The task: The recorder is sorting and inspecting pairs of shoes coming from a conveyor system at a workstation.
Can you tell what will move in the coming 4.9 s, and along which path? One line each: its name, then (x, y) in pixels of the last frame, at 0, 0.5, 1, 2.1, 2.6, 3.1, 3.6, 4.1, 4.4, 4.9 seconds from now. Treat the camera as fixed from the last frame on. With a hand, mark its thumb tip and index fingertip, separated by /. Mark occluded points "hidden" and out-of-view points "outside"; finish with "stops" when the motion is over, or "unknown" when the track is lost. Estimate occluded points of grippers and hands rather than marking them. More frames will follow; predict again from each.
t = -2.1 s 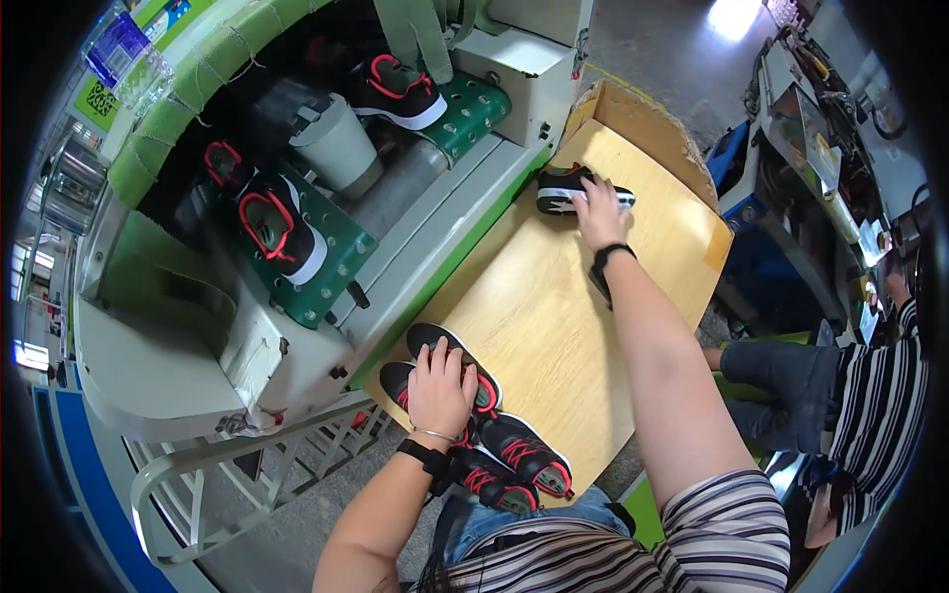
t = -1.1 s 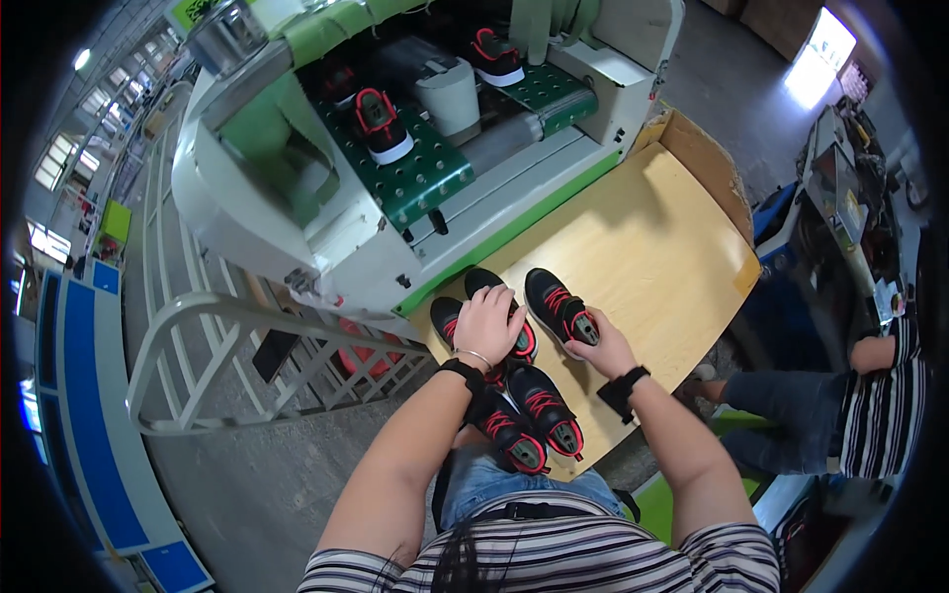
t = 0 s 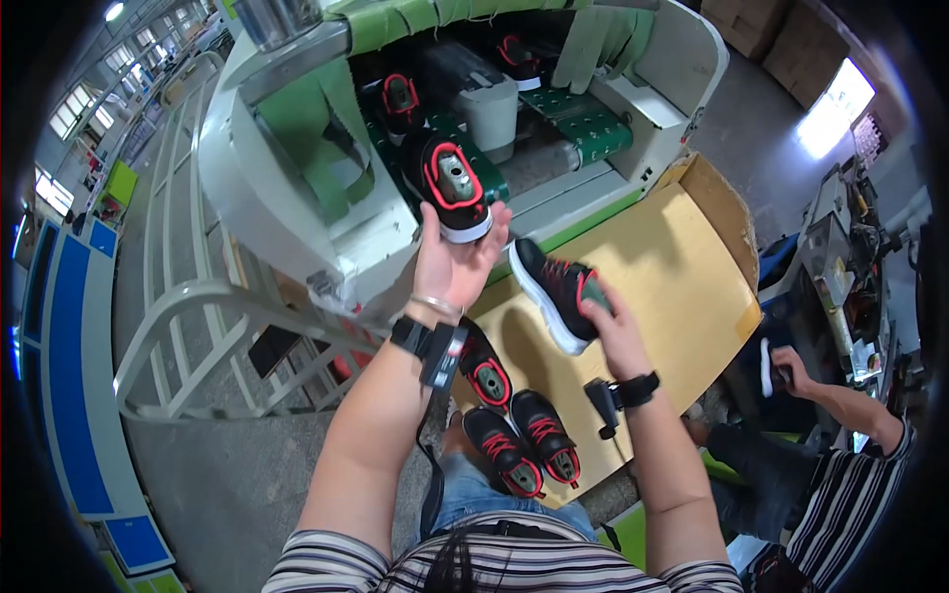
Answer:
black sneaker with red trim: (449, 182) (386, 94) stops
black sneaker with red trim: (556, 295) (569, 97) (558, 80) (558, 80) (558, 80) (558, 80) (558, 80) hidden hidden hidden
black sneaker with red trim: (480, 366) (480, 366) (480, 366) (480, 366) (480, 366) (480, 366) (480, 366) (480, 366) (480, 366) (543, 362)
black sneaker with red trim: (546, 436) (546, 436) (546, 436) (545, 432) (609, 311) (571, 108) (551, 89) stops
black sneaker with red trim: hidden (664, 238) (683, 285) (504, 256) (465, 193) (456, 160) stops
black sneaker with red trim: hidden hidden hidden hidden hidden (694, 219) (648, 258) (644, 296) (569, 308) (474, 326)
left hand: (420, 204)/(480, 194) (505, 346)/(494, 336) (499, 342)/(493, 335) (438, 237)/(534, 241) (432, 212)/(490, 204) (508, 331)/(498, 294) (517, 364)/(514, 353) (522, 362)/(519, 348) (470, 318)/(472, 300) (413, 323)/(501, 308)
right hand: (584, 304)/(588, 275) (555, 127)/(600, 95) (655, 289)/(692, 289) (548, 471)/(560, 422) (634, 324)/(654, 291) (567, 144)/(597, 100) (613, 252)/(632, 236) (633, 282)/(669, 285) (572, 328)/(598, 281) (489, 388)/(489, 342)

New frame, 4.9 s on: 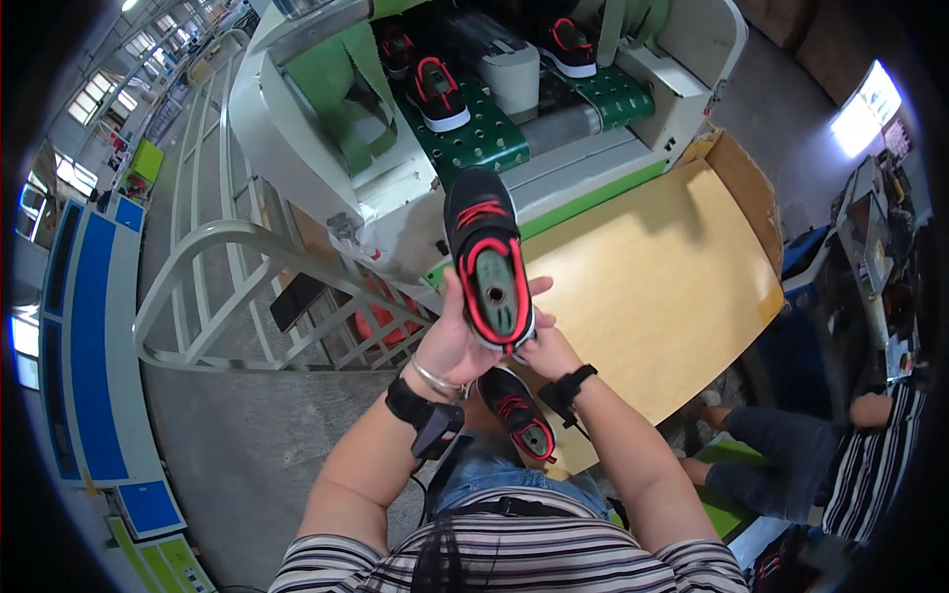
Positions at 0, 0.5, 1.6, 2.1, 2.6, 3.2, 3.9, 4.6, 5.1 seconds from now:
black sneaker with red trim: (566, 323) (620, 324) (597, 70) hidden hidden hidden hidden hidden hidden
black sneaker with red trim: (517, 414) (517, 414) (517, 414) (529, 422) (527, 410) (542, 404) stops
black sneaker with red trim: (489, 259) (491, 157) (412, 52) stops
black sneaker with red trim: hidden hidden (617, 314) (639, 299) (677, 328) (614, 352) (578, 366) (576, 374) (581, 389)
black sneaker with red trim: hidden hidden hidden hidden hidden hidden hidden (630, 286) (662, 294)
left hand: (433, 265)/(523, 258) (454, 163)/(517, 160) (543, 392)/(546, 367) (541, 375)/(541, 368) (511, 384)/(497, 365) (535, 360)/(529, 346) (537, 380)/(506, 346) (601, 297)/(581, 279) (650, 296)/(635, 278)
right hand: (509, 347)/(513, 301) (632, 340)/(656, 311) (577, 422)/(584, 387) (586, 318)/(653, 299) (686, 353)/(709, 338) (591, 386)/(631, 358) (567, 405)/(597, 363) (561, 408)/(591, 365) (569, 413)/(595, 367)

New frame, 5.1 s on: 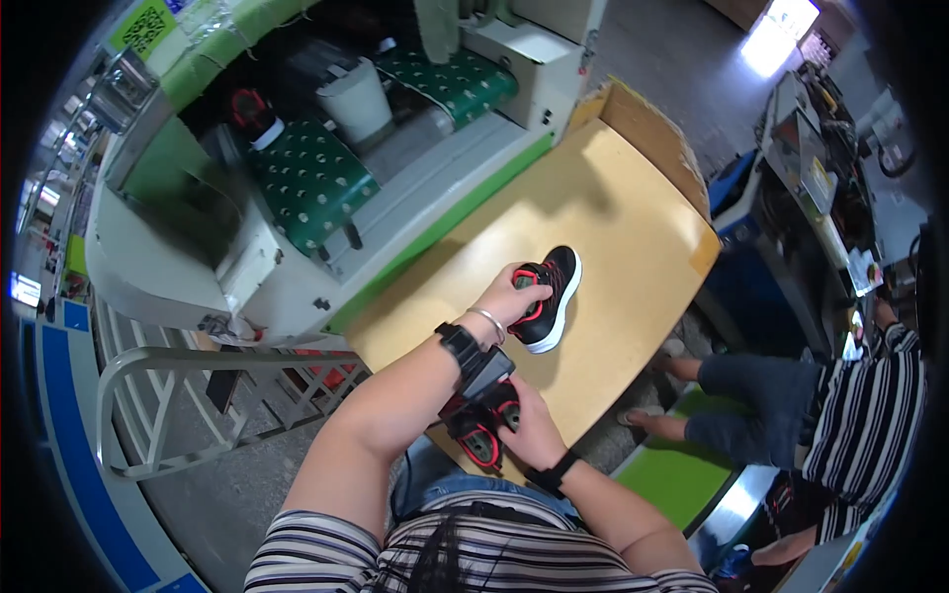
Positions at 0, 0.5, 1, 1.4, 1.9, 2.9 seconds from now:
black sneaker with red trim: (503, 403) (405, 40) (366, 47) stops
black sneaker with red trim: (547, 298) (279, 144) (241, 158) stops
left hand: (551, 289)/(534, 270) (348, 147)/(284, 134) (420, 279)/(359, 236) (426, 370)/(409, 339) unknown
right hand: (502, 425)/(515, 374) (467, 83)/(487, 22) (518, 386)/(527, 333) (530, 457)/(551, 398) (531, 457)/(552, 396) (495, 288)/(487, 263)

